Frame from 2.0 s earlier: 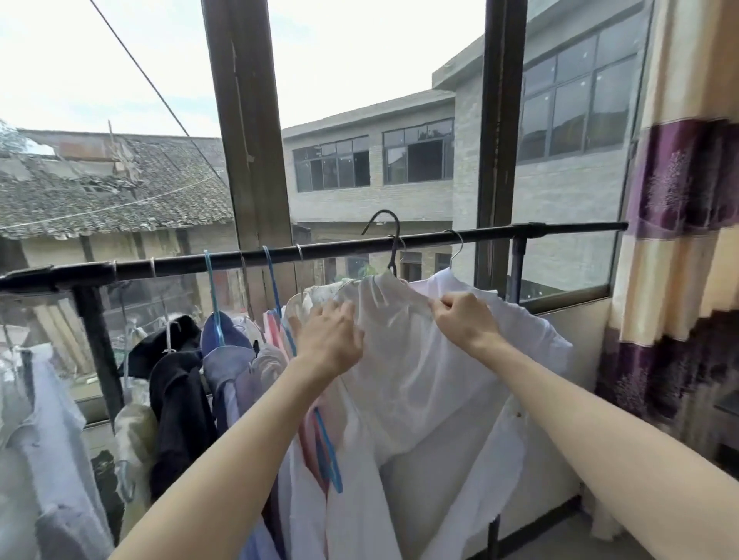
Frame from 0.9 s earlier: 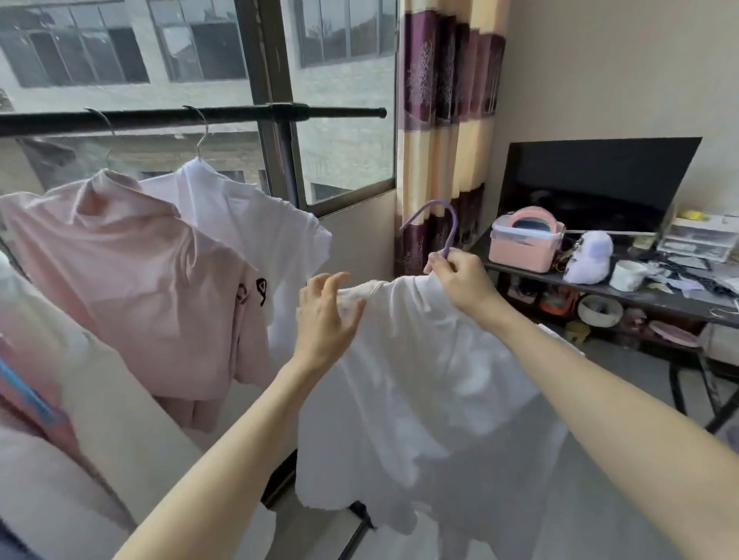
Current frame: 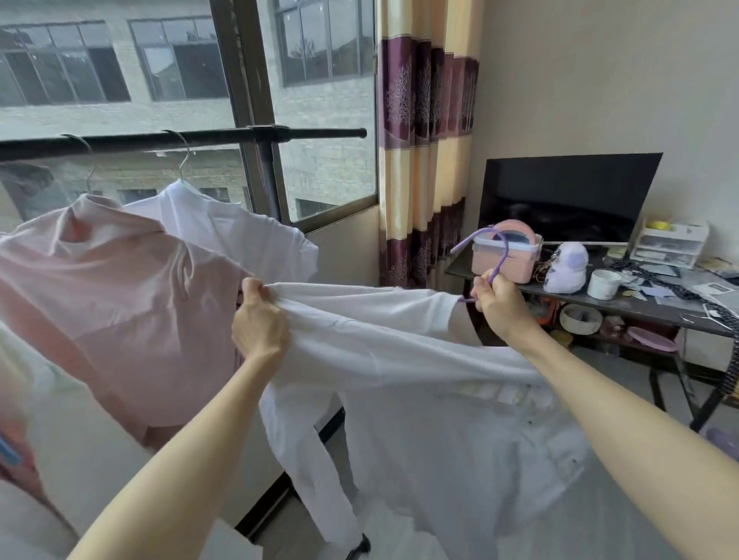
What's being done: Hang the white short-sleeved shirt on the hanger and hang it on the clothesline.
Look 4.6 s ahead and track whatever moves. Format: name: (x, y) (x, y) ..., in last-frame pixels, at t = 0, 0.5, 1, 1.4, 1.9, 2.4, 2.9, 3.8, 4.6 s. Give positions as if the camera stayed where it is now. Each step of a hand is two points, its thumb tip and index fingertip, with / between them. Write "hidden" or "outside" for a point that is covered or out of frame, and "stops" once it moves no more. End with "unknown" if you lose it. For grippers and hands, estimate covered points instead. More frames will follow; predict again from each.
white shirt with beaded lettering: (433, 404) (412, 428) (426, 430) (426, 425) (413, 430) (438, 443) (428, 441) (401, 450) (369, 415)
purple hanger: (485, 286) (494, 282) (444, 283) (442, 279) (480, 272) (458, 281) (487, 284) (416, 296) (373, 274)
left hand: (255, 294)/(260, 288) (288, 308)/(291, 309) (343, 309)/(337, 301) (343, 300)/(343, 295) (297, 311)/(298, 329) (333, 314)/(324, 287) (307, 317)/(319, 320) (342, 315)/(338, 324) (308, 308)/(311, 311)
right hand: (473, 275)/(474, 293) (489, 270)/(480, 288) (437, 271)/(431, 290) (436, 266)/(431, 286) (473, 259)/(464, 280) (449, 267)/(442, 289) (480, 271)/(471, 295) (487, 326)/(508, 318) (452, 328)/(440, 337)

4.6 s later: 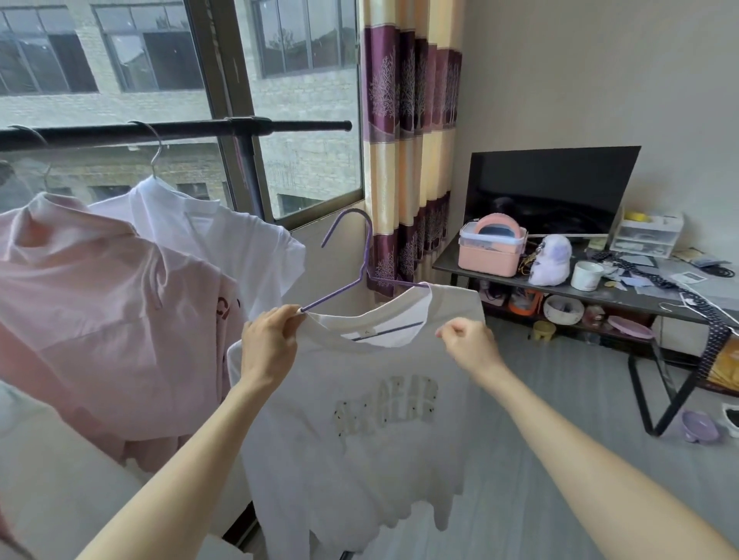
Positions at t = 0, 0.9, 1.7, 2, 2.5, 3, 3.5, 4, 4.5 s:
white shirt with beaded lettering: (364, 421) (381, 428) (342, 424) (356, 421) (363, 436) (389, 449) (391, 458) (215, 444) (7, 408)
purple hanger: (364, 274) (360, 274) (356, 263) (349, 263) (371, 273) (407, 277) (393, 278) (150, 224) outside
left hand: (296, 312)/(300, 314) (280, 311)/(286, 310) (272, 298)/(277, 299) (265, 300)/(270, 302) (288, 303)/(292, 303) (311, 316)/(309, 322) (241, 305)/(246, 299) outside outside
right hand: (446, 328)/(435, 338) (451, 265)/(446, 272) (463, 304)/(453, 306) (467, 295)/(465, 300) (463, 308)/(450, 305) (399, 271)/(407, 293) (382, 272)/(380, 290) (151, 226)/(132, 240) outside

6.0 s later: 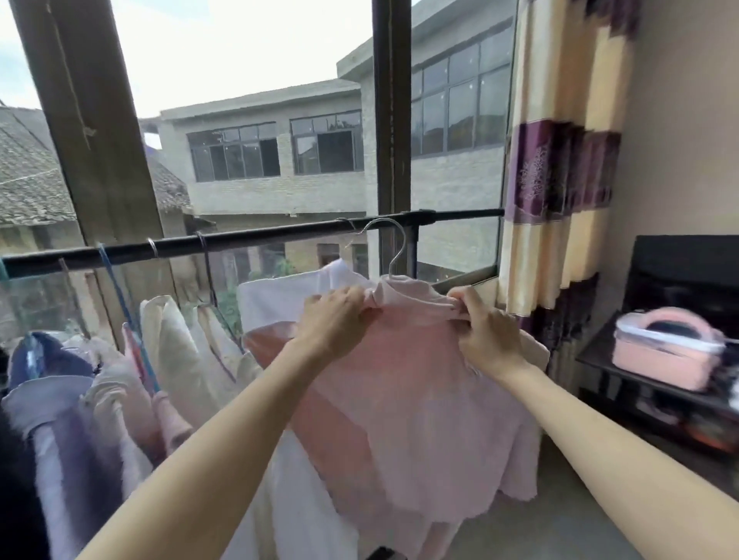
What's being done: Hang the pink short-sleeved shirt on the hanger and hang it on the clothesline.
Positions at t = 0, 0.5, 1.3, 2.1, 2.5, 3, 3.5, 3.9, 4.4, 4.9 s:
pink printed T-shirt: (421, 404) (534, 519) (526, 503) (524, 503) (576, 529) (562, 530) (551, 534) (555, 525) (543, 527) (532, 511)
white wire hanger: (390, 272) (518, 387) (500, 398) (558, 397) (573, 409) (592, 415) (551, 428) (557, 420) (575, 405) (559, 394)
left hand: (376, 301)/(362, 288) (502, 409)/(496, 430) (492, 419)/(470, 437) (432, 431)/(446, 437) (448, 394)/(448, 401) (466, 370)/(453, 382) (445, 356)/(435, 371) (450, 349)/(434, 367) (439, 356)/(421, 376) (404, 347)/(403, 366)
right hand: (454, 312)/(450, 298) (583, 381)/(577, 379) (529, 419)/(518, 394) (550, 400)/(562, 417) (566, 405)/(569, 426) (578, 408)/(587, 432) (536, 431)/(550, 452) (540, 420)/(547, 440) (557, 394)/(564, 422) (543, 386)/(550, 414)

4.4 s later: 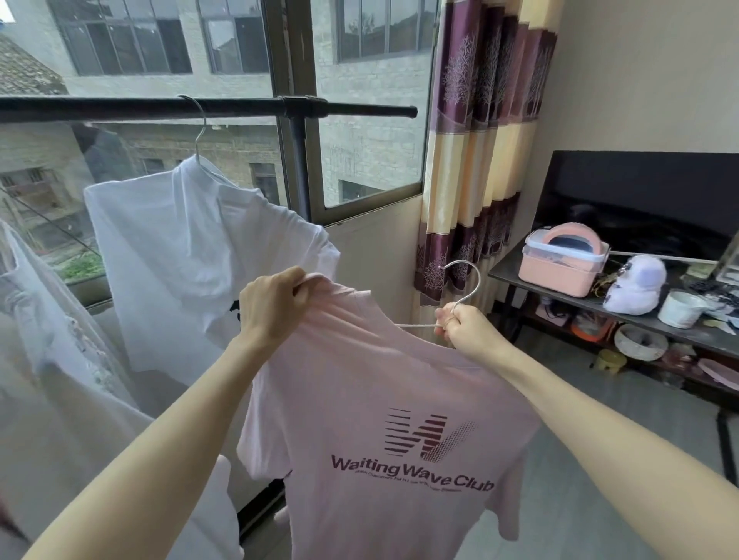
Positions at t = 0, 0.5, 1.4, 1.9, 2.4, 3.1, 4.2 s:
pink printed T-shirt: (393, 433) (385, 421) (399, 406) (408, 414) (421, 428) (380, 435) (395, 465)
white wire hanger: (450, 314) (435, 304) (463, 287) (470, 292) (451, 307) (416, 321) (427, 338)
left hand: (313, 272)/(292, 294) (275, 263)/(274, 284) (313, 311)/(307, 314) (291, 311)/(298, 312) (347, 309)/(339, 320) (326, 319)/(326, 330) (328, 328)/(325, 343)
right hand: (436, 305)/(437, 332) (422, 298)/(424, 325) (459, 275)/(448, 295) (463, 282)/(455, 302) (448, 315)/(438, 320) (455, 328)/(449, 330) (429, 344)/(425, 351)

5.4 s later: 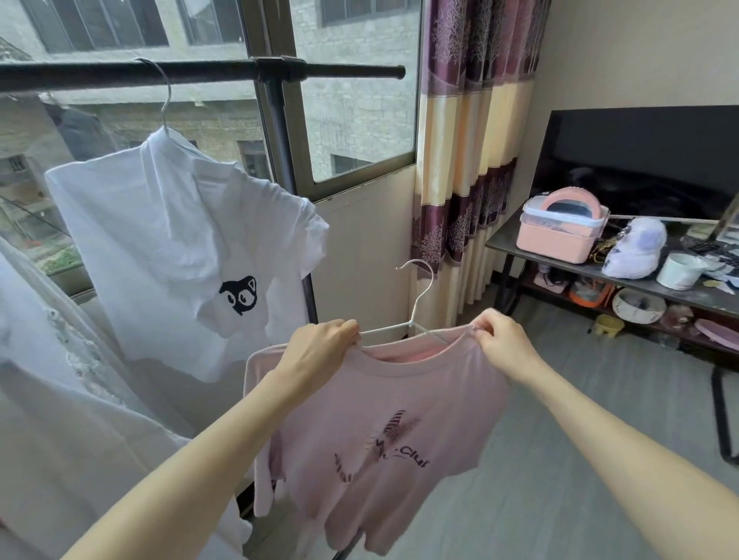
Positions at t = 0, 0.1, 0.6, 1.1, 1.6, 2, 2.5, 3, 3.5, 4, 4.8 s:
pink printed T-shirt: (381, 433) (373, 432) (389, 395) (369, 382) (378, 382) (374, 386) (356, 377) (366, 379) (362, 414) (401, 421) (423, 409)
white wire hanger: (411, 320) (405, 319) (364, 247) (350, 242) (329, 260) (332, 234) (345, 244) (333, 252) (376, 261) (445, 274) (499, 272)
left hand: (352, 329)/(350, 335) (339, 332)/(342, 337) (301, 279)/(302, 284) (287, 269)/(287, 274) (272, 303)/(275, 305) (276, 276)/(280, 278) (289, 275)/(285, 288) (271, 291)/(278, 291) (315, 280)/(308, 287) (326, 326)/(268, 284) (310, 270)/(315, 272)
right hand: (471, 326)/(471, 333) (465, 306)/(464, 312) (500, 304)/(487, 297) (480, 304)/(483, 319) (524, 247)/(509, 261) (492, 322)/(488, 334) (455, 291)/(460, 280) (488, 246)/(479, 245) (437, 285)/(438, 275) (438, 255)/(430, 282) (495, 256)/(484, 278)

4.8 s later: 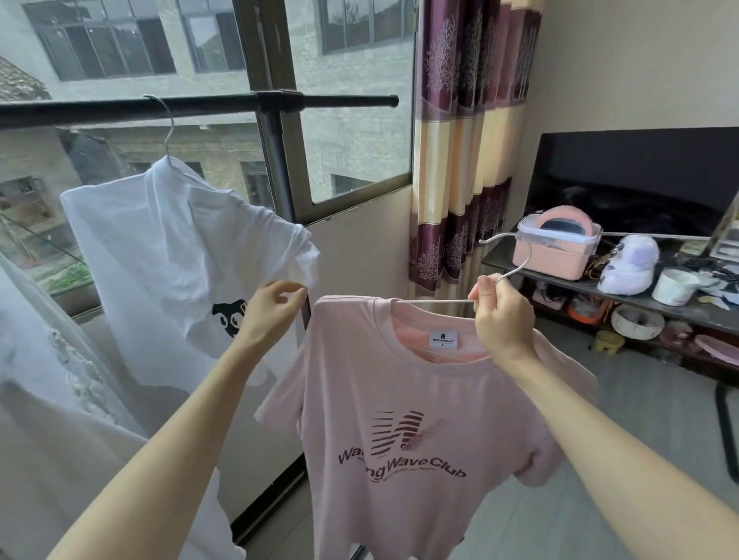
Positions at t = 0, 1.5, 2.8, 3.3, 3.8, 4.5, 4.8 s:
pink printed T-shirt: (416, 427) (404, 443) (405, 438) (415, 432) (397, 420) (404, 428) (386, 436)
white wire hanger: (487, 291) (418, 288) (432, 301) (487, 288) (477, 288) (406, 275) (395, 279)
left hand: (305, 290)/(310, 291) (336, 309)/(338, 322) (356, 319)/(354, 323) (296, 305)/(305, 311) (289, 295)/(299, 292) (333, 297)/(337, 301) (324, 303)/(330, 303)
right hand: (482, 275)/(473, 297) (532, 311)/(519, 290) (428, 285)/(424, 306) (481, 279)/(474, 297) (475, 274)/(465, 296) (473, 292)/(463, 290) (500, 316)/(489, 317)

